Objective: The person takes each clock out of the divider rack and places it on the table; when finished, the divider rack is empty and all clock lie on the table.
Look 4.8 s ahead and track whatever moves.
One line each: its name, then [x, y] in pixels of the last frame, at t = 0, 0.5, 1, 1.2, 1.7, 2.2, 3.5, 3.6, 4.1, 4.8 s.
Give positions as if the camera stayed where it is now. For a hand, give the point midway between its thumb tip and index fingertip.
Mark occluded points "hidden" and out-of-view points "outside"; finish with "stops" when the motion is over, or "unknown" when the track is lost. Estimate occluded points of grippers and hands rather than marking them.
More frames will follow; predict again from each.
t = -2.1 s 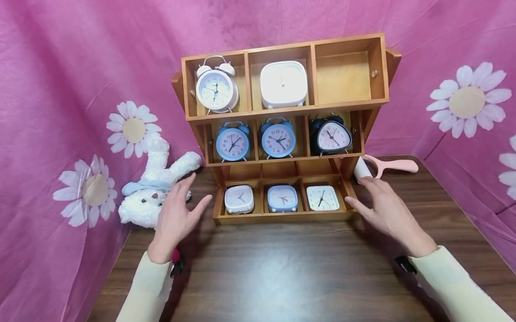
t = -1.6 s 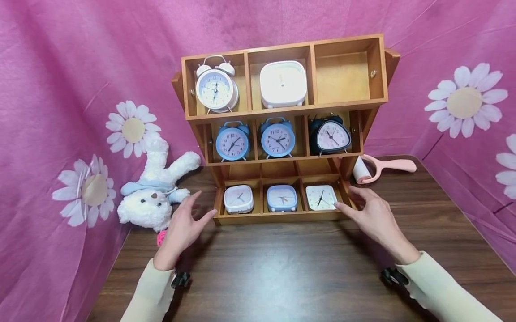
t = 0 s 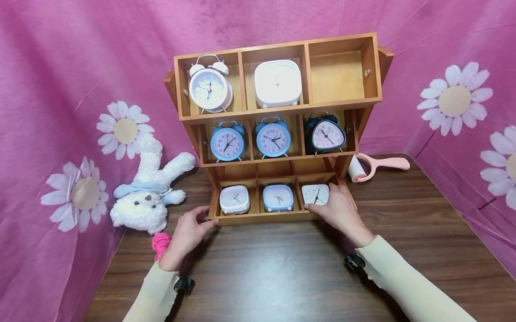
white square clock: [316, 195] [316, 195] [315, 194] [315, 193] [316, 192] [316, 188] [359, 187] [364, 186] [371, 188] [367, 195]
right hand: [326, 196] [324, 199] [323, 196] [322, 196] [323, 192] [324, 188] [369, 186] [374, 186] [381, 187] [377, 194]

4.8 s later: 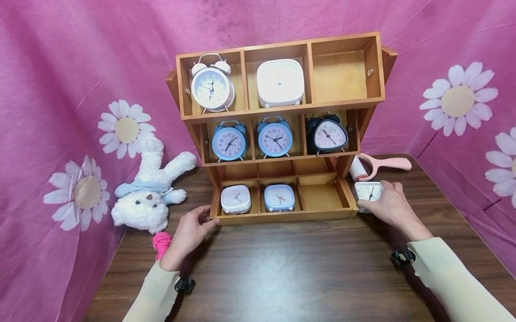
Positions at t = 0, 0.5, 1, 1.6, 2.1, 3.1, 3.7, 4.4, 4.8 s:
right hand: [379, 194] [379, 195] [386, 189] [360, 187] [333, 191] [297, 195] [290, 195] [285, 195] [283, 196]

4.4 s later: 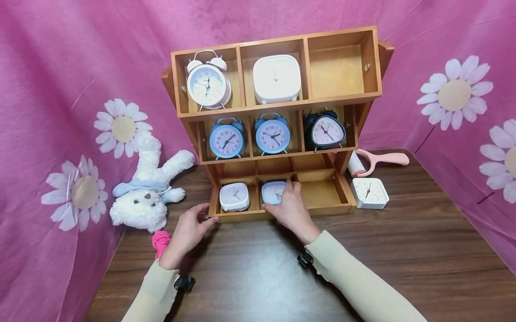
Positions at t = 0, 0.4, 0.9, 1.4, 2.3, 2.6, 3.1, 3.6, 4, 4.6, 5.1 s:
light blue rounded square clock: [276, 193] [275, 193] [275, 192] [277, 189] [295, 191] [312, 190] [339, 192] [362, 192] [384, 190] [410, 189] [417, 190]
right hand: [284, 192] [282, 193] [281, 192] [285, 189] [303, 191] [321, 191] [348, 193] [371, 192] [397, 191] [425, 188] [432, 188]

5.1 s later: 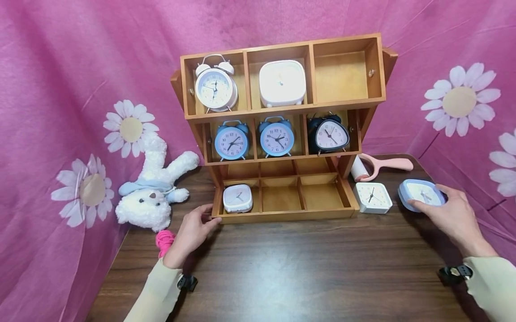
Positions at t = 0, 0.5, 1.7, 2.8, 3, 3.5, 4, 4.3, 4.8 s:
right hand: [436, 194] [430, 193] [440, 185] [394, 185] [379, 190] [341, 197] [303, 203] [280, 202] [257, 196]

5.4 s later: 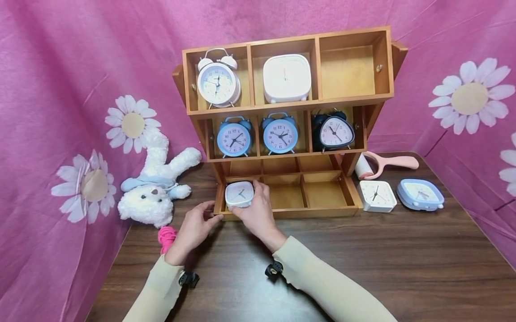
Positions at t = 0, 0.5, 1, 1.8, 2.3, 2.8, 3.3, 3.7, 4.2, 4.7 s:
small white rounded clock: [239, 194] [239, 194] [237, 194] [236, 194] [232, 192] [229, 200] [228, 211] [227, 222] [228, 236] [229, 236]
right hand: [246, 195] [244, 194] [242, 194] [240, 194] [237, 193] [232, 201] [234, 212] [234, 224] [235, 239] [234, 239]

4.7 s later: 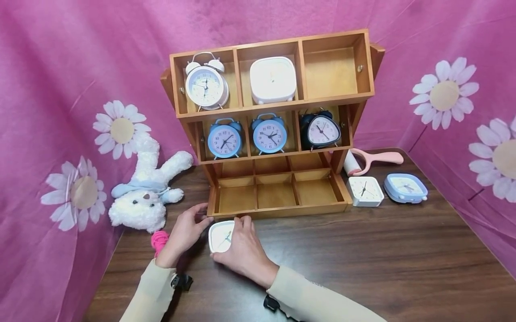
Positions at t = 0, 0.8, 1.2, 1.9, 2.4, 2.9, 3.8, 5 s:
right hand: [228, 240] [227, 233] [229, 222] [269, 188] [294, 172] [319, 153] [338, 136] [330, 133]

